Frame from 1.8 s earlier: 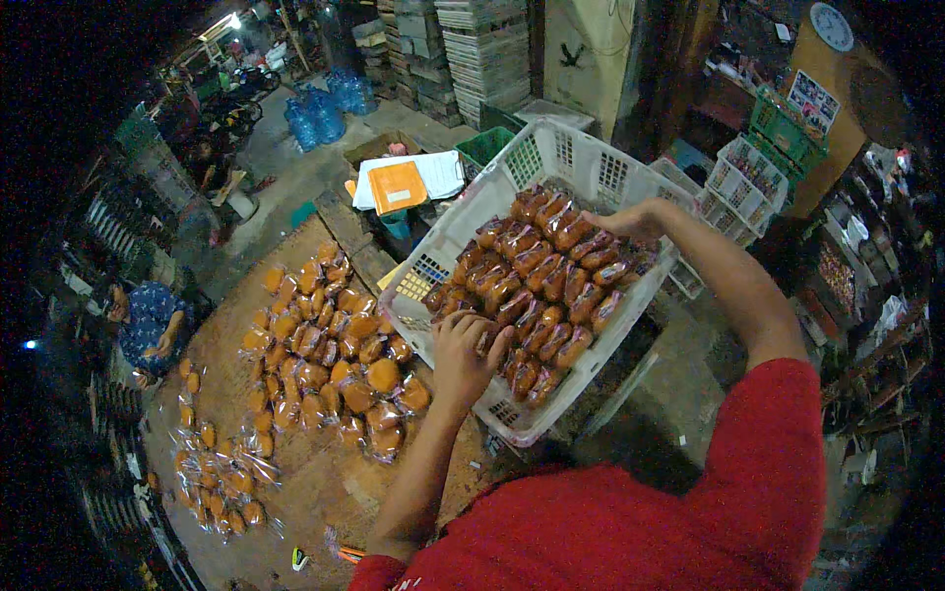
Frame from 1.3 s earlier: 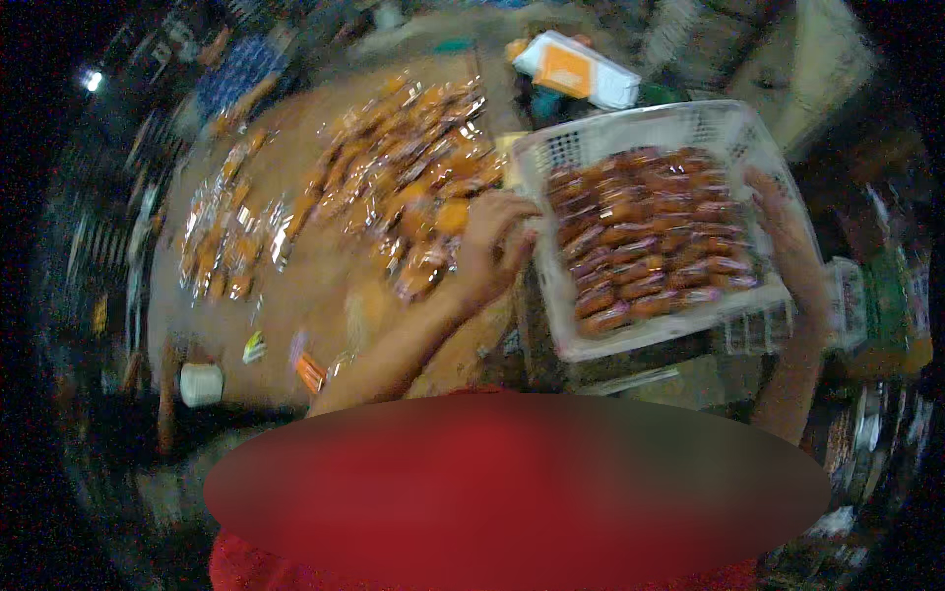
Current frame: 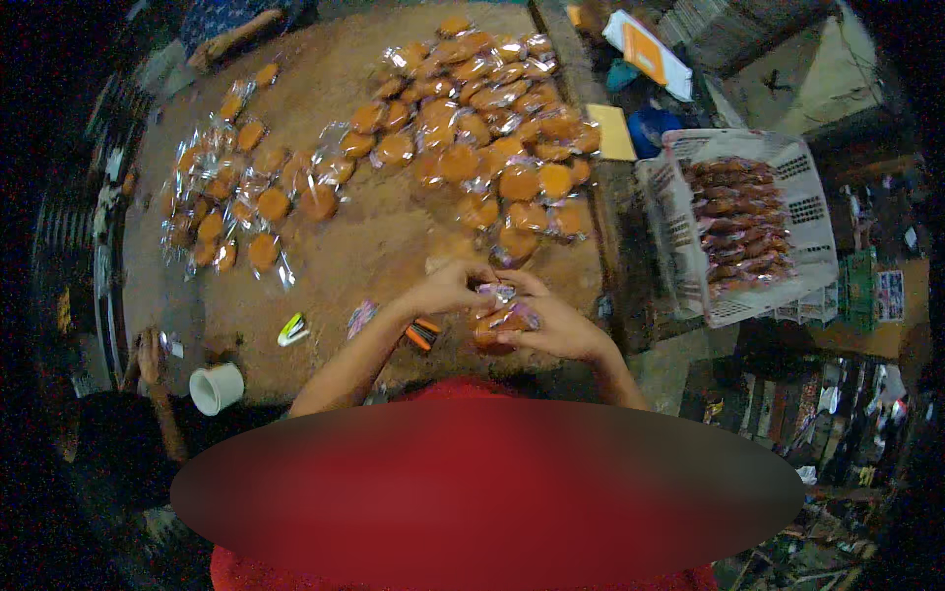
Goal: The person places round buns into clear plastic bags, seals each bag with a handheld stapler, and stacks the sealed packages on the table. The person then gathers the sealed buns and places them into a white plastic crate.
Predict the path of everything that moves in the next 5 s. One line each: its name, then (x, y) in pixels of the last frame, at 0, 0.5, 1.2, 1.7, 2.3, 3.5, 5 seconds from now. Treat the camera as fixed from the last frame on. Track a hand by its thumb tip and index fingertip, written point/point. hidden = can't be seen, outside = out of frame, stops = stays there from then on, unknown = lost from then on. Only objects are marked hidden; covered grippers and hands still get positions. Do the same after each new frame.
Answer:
bunch of bagged round buns: (502, 318) (663, 251) (793, 237) hidden hidden hidden hidden
bunch of bagged round buns: hidden hidden hidden (588, 202) (561, 234) (660, 319) (819, 215)
left hand: (489, 302)/(495, 284) (633, 208)/(627, 201) (725, 198)/(721, 195) (495, 225)/(463, 218) (486, 257)/(469, 249) (621, 334)/(655, 275) (736, 250)/(726, 218)
right hand: (508, 336)/(502, 302) (669, 270)/(686, 227) (794, 238)/(803, 223) (674, 238)/(667, 219) (557, 235)/(572, 223) (648, 344)/(689, 272) (803, 216)/(822, 209)

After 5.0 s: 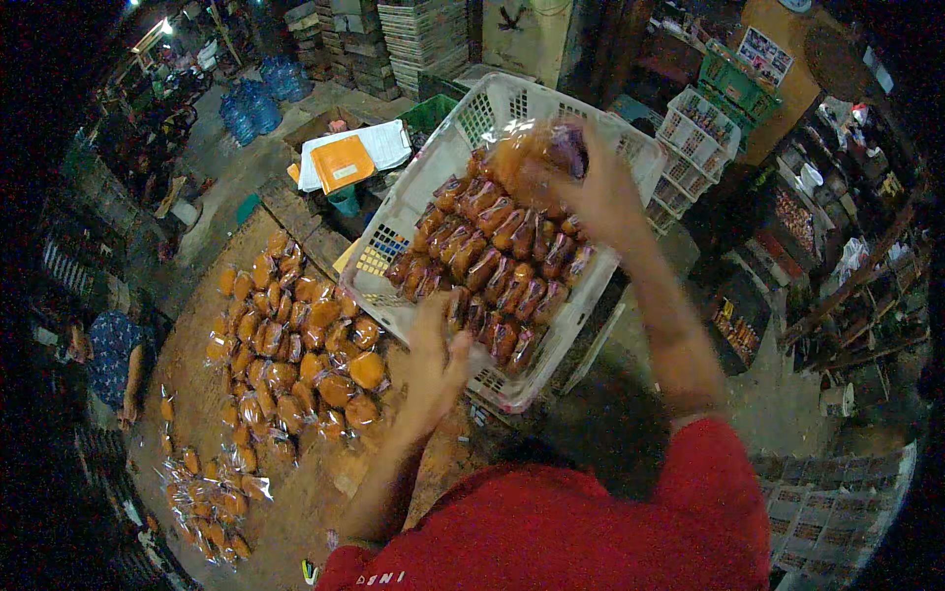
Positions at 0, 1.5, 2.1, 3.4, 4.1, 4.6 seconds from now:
bunch of bagged round buns: hidden hidden (352, 394) (379, 331) (371, 339) (502, 95)
left hand: (472, 329)/(451, 294) (498, 390)/(477, 360) (297, 440)/(288, 459) (314, 352)/(355, 307) (320, 364)/(333, 319) (340, 303)/(357, 265)
right hand: (524, 184)/(553, 133) (458, 381)/(438, 371) (352, 399)/(348, 365) (397, 369)/(426, 304) (383, 362)/(400, 300) (494, 112)/(508, 81)

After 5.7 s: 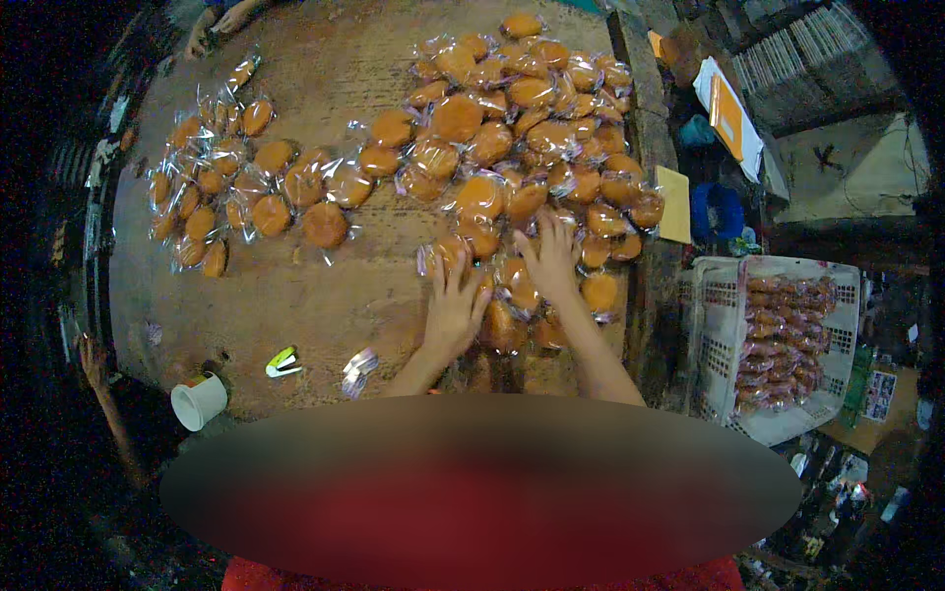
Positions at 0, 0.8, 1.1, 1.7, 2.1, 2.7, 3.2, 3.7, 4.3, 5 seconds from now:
bagged round bun: (444, 260) (400, 327) (402, 308) hidden hidden hidden hidden hidden hidden hidden
bagged round bun: (477, 236) (477, 236) (477, 236) (391, 286) (455, 352) (441, 340) (543, 264) hidden hidden hidden
bunch of bagged round buns: hidden hidden hidden (503, 190) (471, 190) (515, 314) (545, 324) (577, 333) (561, 344) (747, 369)
bagged round buns: hidden hidden hidden hidden hidden hidden hidden (513, 268) (452, 263) (506, 331)
left hand: (485, 291)/(478, 266) (411, 338)/(385, 323) (412, 318)/(395, 310) (395, 291)/(394, 243) (460, 355)/(452, 343) (437, 361)/(433, 315) (549, 269)/(543, 260) (527, 284)/(507, 258) (492, 271)/(467, 262) (511, 320)/(483, 299)
right hand: (515, 240)/(538, 212) (420, 206)/(453, 176) (447, 206)/(489, 176) (477, 246)/(503, 206) (471, 193)/(500, 172) (504, 328)/(521, 294) (543, 326)/(559, 306) (571, 330)/(582, 312) (551, 337)/(575, 304) (769, 385)/(760, 366)

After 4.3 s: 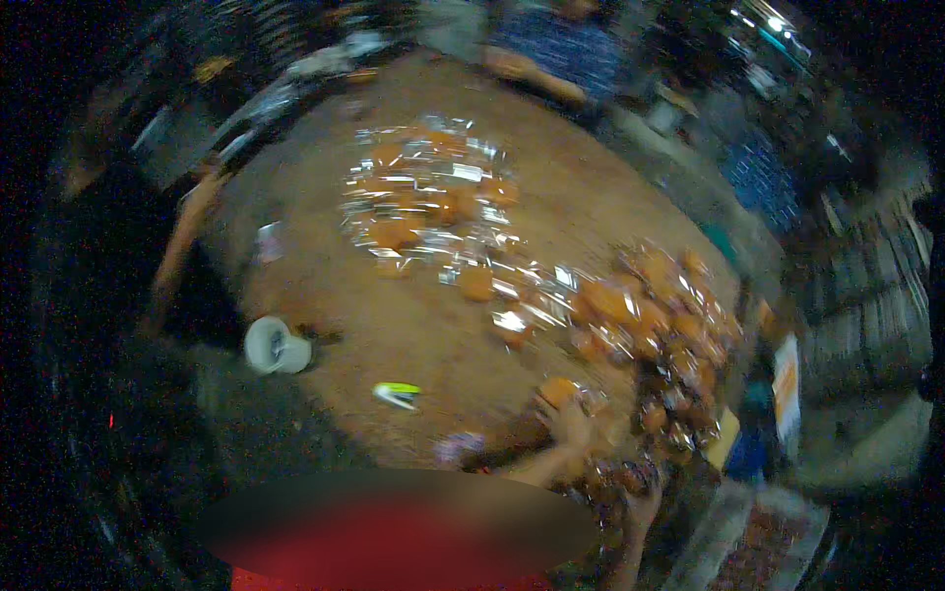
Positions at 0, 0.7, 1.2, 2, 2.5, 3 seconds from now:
bunch of bagged round buns: (620, 485) (744, 530) (760, 561) (761, 561) (761, 561) hidden
bagged round buns: (563, 396) (617, 459) (792, 511) (791, 536) (791, 536) hidden
left hand: (593, 414)/(573, 400) (620, 453)/(608, 433) (798, 513)/(796, 495) (773, 549)/(796, 515) (776, 513)/(800, 494) (794, 495)/(805, 478)
right hand: (619, 477)/(645, 458) (758, 539)/(754, 529) (777, 557)/(789, 546) (772, 589)/outside (649, 588)/(641, 589) (611, 559)/(602, 563)

